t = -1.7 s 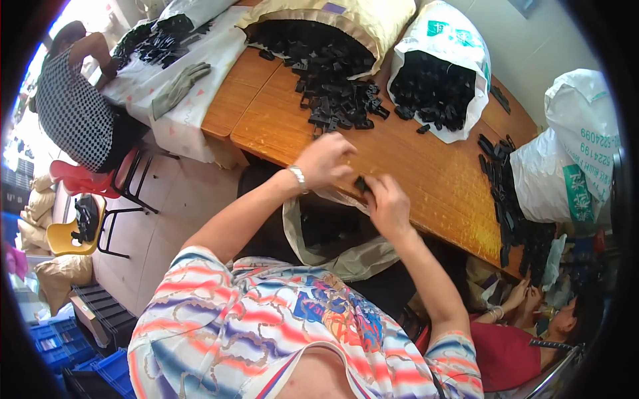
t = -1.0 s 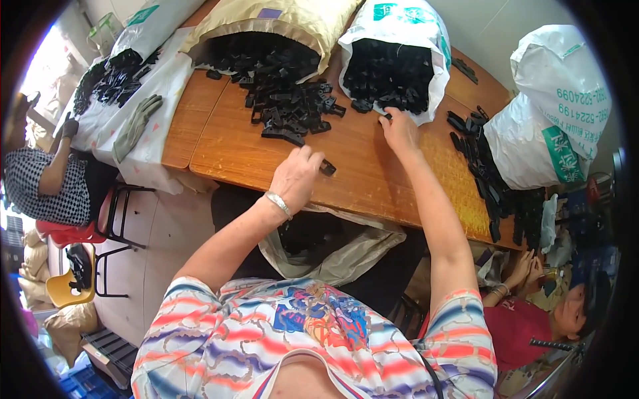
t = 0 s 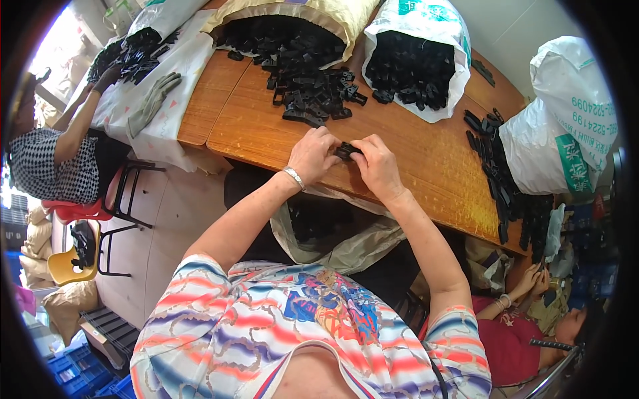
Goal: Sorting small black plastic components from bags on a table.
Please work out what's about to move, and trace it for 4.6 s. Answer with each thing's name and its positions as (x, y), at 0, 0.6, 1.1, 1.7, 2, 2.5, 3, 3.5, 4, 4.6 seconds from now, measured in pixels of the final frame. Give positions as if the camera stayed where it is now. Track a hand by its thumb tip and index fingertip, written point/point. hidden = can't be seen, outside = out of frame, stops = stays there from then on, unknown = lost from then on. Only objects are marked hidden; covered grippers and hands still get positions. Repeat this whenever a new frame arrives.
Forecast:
black plastic buckle frame: hidden hidden (319, 126) (345, 155) (344, 151) (340, 152) (333, 189) hidden hidden hidden
small black plastic insert: (382, 97) (382, 97) (382, 97) (376, 105) (375, 127) (347, 152) (336, 190) hidden hidden hidden
black plastic buckle frame: hidden hidden hidden hidden hidden hidden hidden (339, 124) (352, 151) (351, 151)
small black plastic insert: hidden hidden hidden hidden hidden hidden hidden hidden (378, 137) (359, 151)
left hand: (337, 158)/(336, 144) (335, 156)/(336, 143) (312, 122)/(317, 118) (341, 160)/(342, 147) (337, 157)/(338, 142) (338, 157)/(339, 145) (325, 137)/(325, 128) (333, 128)/(330, 123) (344, 154)/(345, 140) (343, 154)/(344, 143)
right hand: (355, 154)/(353, 144) (349, 162)/(347, 148) (335, 210)/(336, 203) (375, 108)/(380, 102) (367, 137)/(382, 135) (352, 158)/(351, 149) (347, 200)/(342, 188) (384, 108)/(383, 101) (378, 136)/(378, 126) (363, 157)/(359, 144)

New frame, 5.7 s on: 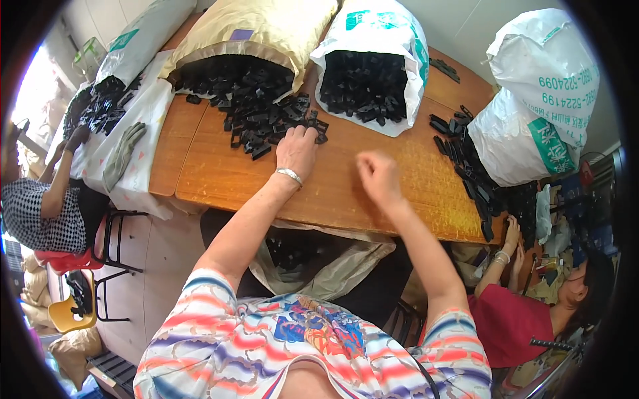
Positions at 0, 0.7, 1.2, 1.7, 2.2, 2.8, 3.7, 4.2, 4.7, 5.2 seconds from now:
black plastic buckle frame: hidden (324, 165) (325, 173) (319, 170) (317, 183) hidden hidden hidden hidden hidden
small black plastic insert: hidden (373, 134) (337, 164) (329, 169) (320, 183) hidden hidden hidden hidden hidden
black plastic buckle frame: hidden (315, 138) (315, 138) (315, 138) (315, 138) (320, 156) (330, 187) (331, 186) (325, 184) hidden
small black plastic insert: hidden hidden hidden hidden hidden hidden (356, 167) (340, 186) (328, 185) hidden
left hand: (313, 146)/(313, 134) (317, 170)/(317, 161) (316, 177)/(319, 166) (315, 177)/(318, 151) (306, 179)/(322, 161) (312, 149)/(317, 143) (318, 188)/(320, 173) (321, 190)/(324, 177) (321, 188)/(321, 176) (320, 129)/(323, 123)
right hand: (360, 161)/(359, 158) (368, 142)/(379, 138) (339, 169)/(334, 156) (328, 175)/(323, 162) (328, 191)/(324, 178) (352, 161)/(350, 158) (357, 169)/(358, 160) (339, 193)/(340, 182) (335, 202)/(333, 182) (321, 235)/(322, 227)

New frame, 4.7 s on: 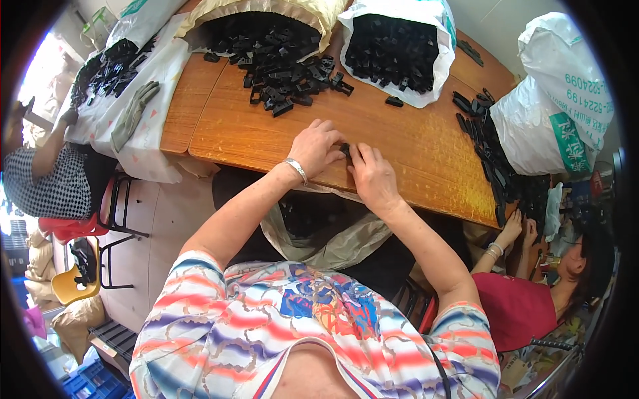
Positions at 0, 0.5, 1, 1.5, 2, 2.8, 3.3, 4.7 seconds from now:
black plastic buckle frame: (343, 88) (346, 94) (348, 100) (352, 135) (348, 135) hidden hidden hidden
small black plastic insert: (394, 101) (394, 101) (391, 109) (378, 138) (356, 135) hidden hidden hidden
black plastic buckle frame: hidden hidden hidden hidden hidden hidden (342, 111) (341, 135)
left hand: (341, 154)/(342, 142) (343, 96)/(346, 91) (341, 111)/(345, 105) (339, 141)/(341, 127) (340, 140)/(342, 128) (315, 112)/(324, 100) (338, 117)/(339, 107) (337, 143)/(337, 131)
right hand: (354, 170)/(354, 149) (338, 202)/(340, 194) (391, 112)/(392, 103) (380, 143)/(381, 131) (355, 140)/(358, 134) (336, 211)/(338, 196) (374, 123)/(373, 120) (349, 141)/(346, 128)

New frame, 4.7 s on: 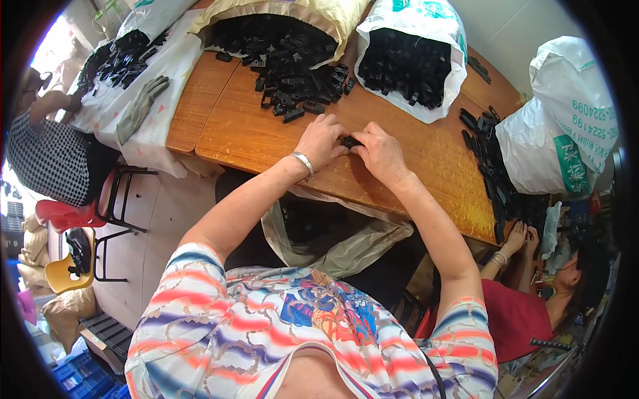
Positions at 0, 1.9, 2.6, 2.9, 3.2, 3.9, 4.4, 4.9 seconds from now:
black plastic buckle frame: (313, 107) (347, 131) (356, 153) (353, 150) (351, 148) (350, 146) (346, 148) hidden
small black plastic insert: hidden hidden (407, 112) (394, 136) (394, 137) (359, 145) (349, 149) hidden
left hand: (343, 150)/(344, 137) (343, 135)/(341, 124) (348, 160)/(347, 147) (346, 161)/(347, 146) (339, 151)/(339, 136) (342, 151)/(341, 140) (342, 152)/(342, 140) (296, 131)/(311, 118)
right hand: (355, 149)/(353, 135) (414, 107)/(416, 103) (405, 113)/(404, 105) (402, 125)/(393, 129) (396, 136)/(398, 133) (361, 151)/(361, 145) (357, 160)/(352, 135) (346, 218)/(341, 199)

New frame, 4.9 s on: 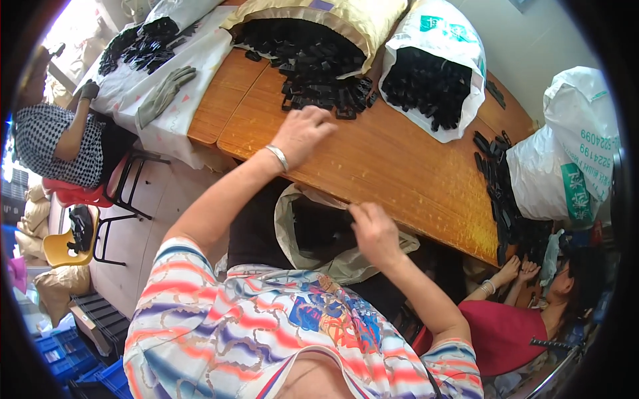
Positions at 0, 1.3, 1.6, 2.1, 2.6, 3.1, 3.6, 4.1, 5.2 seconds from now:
small black plastic insert: hidden (390, 130) (372, 157) (360, 158) hidden hidden hidden hidden hidden
small black plastic insert: hidden hidden hidden hidden hidden (390, 118) (385, 141) (368, 147) hidden
left hand: (316, 137)/(332, 126) (358, 165)/(362, 150) (354, 163)/(356, 150) (352, 161)/(356, 150) (340, 121)/(340, 111) (352, 141)/(356, 140) (355, 153)/(365, 143) (354, 151)/(354, 140) (315, 114)/(315, 105)
right hand: (356, 227)/(353, 207) (388, 134)/(392, 125) (371, 164)/(374, 154) (367, 170)/(362, 155) (348, 227)/(349, 215) (393, 121)/(395, 116) (383, 145)/(389, 139) (367, 151)/(370, 142) (331, 231)/(331, 219)

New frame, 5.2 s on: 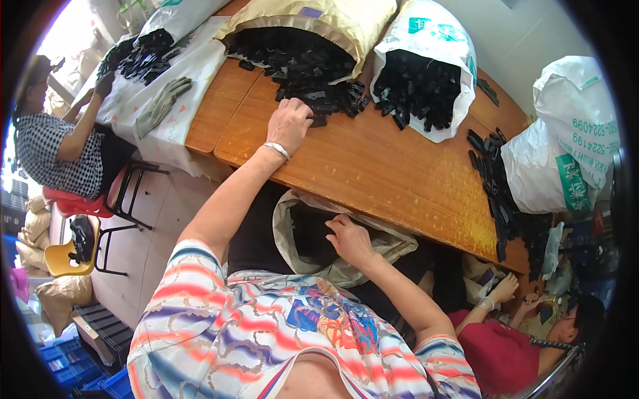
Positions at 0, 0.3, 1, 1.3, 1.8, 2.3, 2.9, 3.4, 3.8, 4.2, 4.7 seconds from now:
black plastic buckle frame: hidden hidden (354, 162) (352, 161) (352, 162) (350, 181) hidden hidden hidden hidden hidden
small black plastic insert: hidden hidden (390, 140) (363, 154) (361, 163) (353, 182) hidden hidden hidden hidden hidden
black plastic buckle frame: (318, 121) (345, 127) (336, 128) (336, 128) (336, 128) (336, 128) (347, 135) (352, 162) (353, 162) (349, 161) (343, 159)
small black plastic insert: hidden hidden hidden hidden hidden hidden hidden (384, 119) (387, 142) (358, 160) (349, 160)
left hand: (309, 121)/(309, 112) (336, 133)/(335, 131) (343, 166)/(343, 153) (341, 164)/(342, 152) (344, 166)/(345, 155) (333, 156)/(344, 152) (347, 138)/(348, 126) (341, 166)/(345, 153) stops
right hand: (329, 235)/(328, 223) (374, 172)/(372, 169) (390, 143)/(390, 133) (365, 159)/(364, 148) (360, 168)/(358, 156) (355, 190)/(356, 177) (385, 140)/(384, 136) (385, 122)/(388, 112) (385, 145)/(385, 130) (360, 164)/(359, 155) (353, 168)/(349, 153)

